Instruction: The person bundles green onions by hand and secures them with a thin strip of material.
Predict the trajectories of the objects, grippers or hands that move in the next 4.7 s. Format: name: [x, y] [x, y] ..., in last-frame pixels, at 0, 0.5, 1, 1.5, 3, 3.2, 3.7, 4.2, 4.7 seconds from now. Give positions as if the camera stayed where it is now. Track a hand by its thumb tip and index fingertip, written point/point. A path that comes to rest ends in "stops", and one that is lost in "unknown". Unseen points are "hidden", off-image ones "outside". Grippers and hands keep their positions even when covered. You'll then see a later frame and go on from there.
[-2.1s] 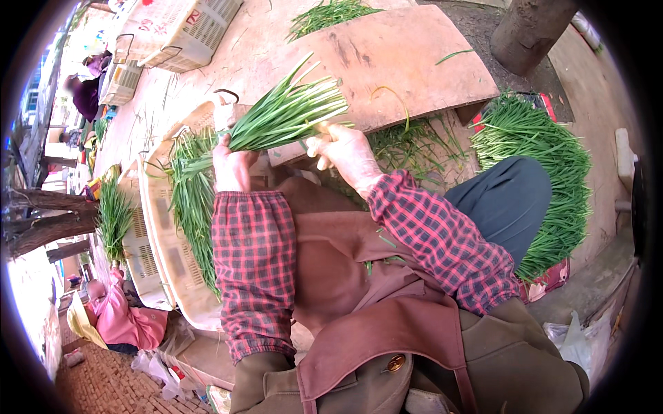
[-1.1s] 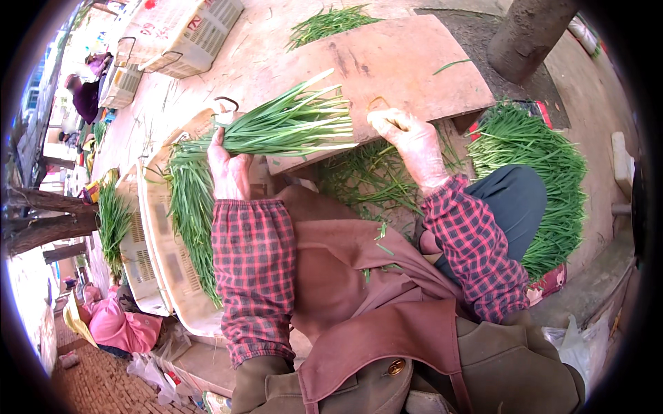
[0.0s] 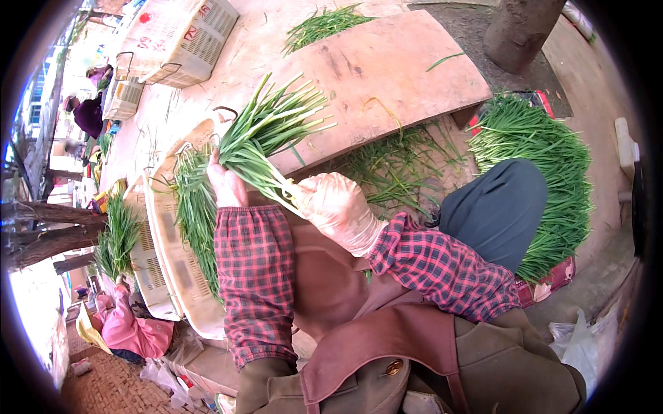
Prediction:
bunch of green onions: [259, 132] [259, 136] [255, 140] [258, 141] [257, 171] [261, 170] [364, 136] [371, 123] [344, 125]
thin yellow strip: [388, 109] [388, 109] [388, 109] [388, 109] [388, 109] [383, 137] hidden hidden hidden
left hand: [214, 152]/[225, 140] [214, 149]/[225, 136] [203, 149]/[214, 130] [201, 143]/[212, 134] [188, 146]/[194, 156] [203, 135]/[210, 142] [350, 75]/[328, 74] [376, 185]/[352, 159] [355, 162]/[367, 158]
right hand: [302, 200]/[296, 191] [334, 128]/[326, 122] [305, 140]/[305, 128] [286, 143]/[287, 151] [379, 143]/[366, 142] [381, 127]/[372, 110] [376, 141]/[340, 148] [366, 128]/[354, 132] [372, 134]/[371, 140]

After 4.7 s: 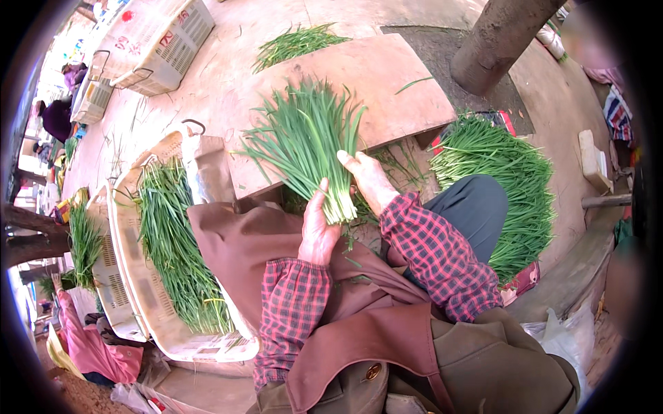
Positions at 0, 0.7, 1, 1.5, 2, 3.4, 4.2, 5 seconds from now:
left hand: [325, 181]/[336, 178] [326, 181]/[336, 176] [333, 181]/[339, 176] [335, 182]/[338, 179] [340, 183]/[329, 172] [338, 186]/[348, 179] [340, 186]/[350, 178] [344, 181]/[347, 176]
right hand: [342, 154]/[340, 160] [342, 170]/[351, 162] [348, 164]/[350, 163] [360, 167]/[357, 162] [364, 180]/[374, 177] [360, 188]/[358, 198] [358, 179]/[360, 177] [351, 188]/[357, 183]

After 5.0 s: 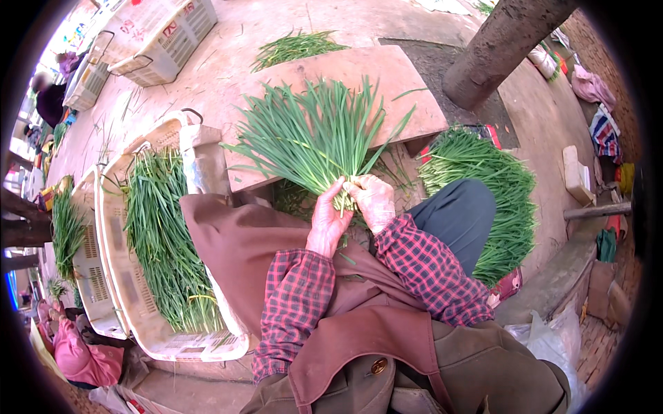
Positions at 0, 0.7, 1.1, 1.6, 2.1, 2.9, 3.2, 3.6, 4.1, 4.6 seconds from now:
left hand: [341, 180]/[343, 176] [346, 182]/[344, 176] [348, 184]/[344, 172] [351, 189]/[344, 172] stops
right hand: [348, 186]/[353, 182] [370, 182]/[372, 182] [374, 209]/[382, 210] [350, 172]/[353, 172] [384, 162]/[377, 161] [354, 176]/[358, 167] [357, 174]/[360, 171] [348, 169]/[350, 158] [395, 145]/[387, 147] [352, 164]/[356, 159]

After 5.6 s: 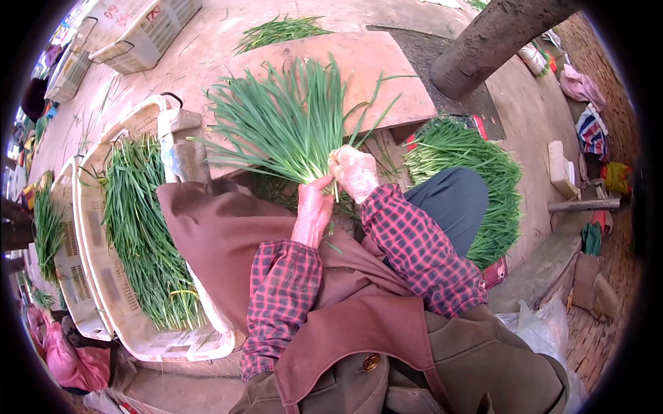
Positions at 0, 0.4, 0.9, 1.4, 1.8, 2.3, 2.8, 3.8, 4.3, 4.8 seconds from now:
bunch of green onions: [293, 126] [297, 128] [294, 128] [299, 127] [294, 127] [297, 130] [298, 118] [317, 126] [337, 122] [330, 73]
left hand: [331, 175]/[324, 161] [337, 175]/[331, 160] [335, 177]/[328, 162] [341, 176]/[335, 161] [338, 180]/[330, 166] [344, 176]/[342, 170] [345, 172]/[340, 162] [349, 180]/[325, 155] [342, 201]/[321, 167] [348, 166]/[309, 126]
right hand: [332, 159]/[335, 158] [354, 142]/[353, 141] [335, 163]/[338, 164] [355, 156]/[354, 153] [339, 167]/[342, 165] [350, 163]/[350, 166] [364, 147]/[357, 158] [337, 161]/[330, 159] [326, 168]/[326, 161] [322, 147]/[329, 123]

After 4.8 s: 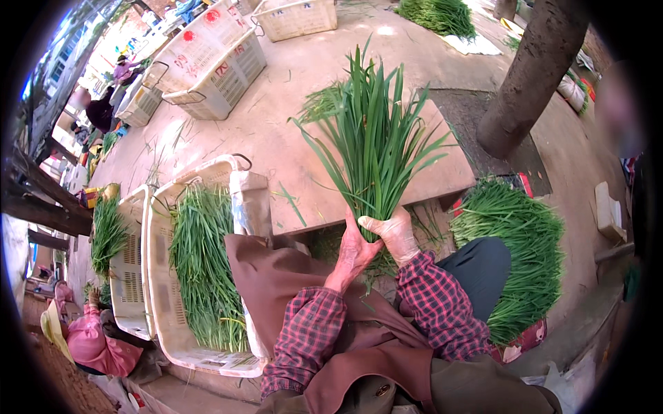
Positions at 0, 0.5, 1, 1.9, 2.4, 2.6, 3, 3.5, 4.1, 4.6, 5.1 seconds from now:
bunch of green onions: [373, 153] [339, 121] [352, 191] [356, 198] [351, 190] [353, 191] [357, 194] [359, 194] [357, 190] [359, 191] [349, 197]
left hand: [388, 235]/[356, 199] [360, 187]/[340, 165] [377, 238]/[365, 220] [382, 247]/[377, 236] [383, 246]/[371, 230] [385, 247]/[371, 231] [388, 247]/[376, 234] [386, 246]/[373, 234] [387, 247]/[373, 235] [386, 245]/[377, 233] [377, 238]/[378, 229]
right hand: [364, 220]/[371, 198] [340, 186]/[341, 172] [363, 222]/[362, 224] [390, 224]/[393, 219] [363, 203]/[366, 186] [363, 207]/[368, 199] [380, 192]/[378, 190] [393, 211]/[394, 200] [365, 177]/[364, 176] [397, 159]/[391, 157] [405, 172]/[396, 171]

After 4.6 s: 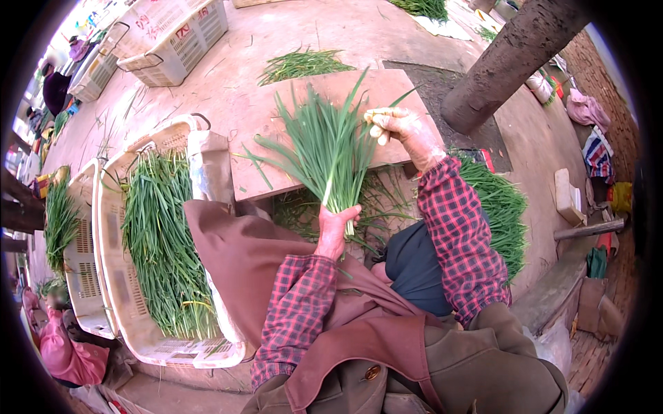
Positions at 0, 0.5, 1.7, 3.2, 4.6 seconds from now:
left hand: [359, 209]/[348, 197] [350, 202]/[349, 193] [350, 205]/[332, 196] [348, 209]/[329, 199] [359, 208]/[357, 197]
right hand: [378, 118]/[369, 116] [382, 132]/[372, 132] [381, 190]/[383, 192] [404, 101]/[391, 98] [361, 191]/[363, 185]

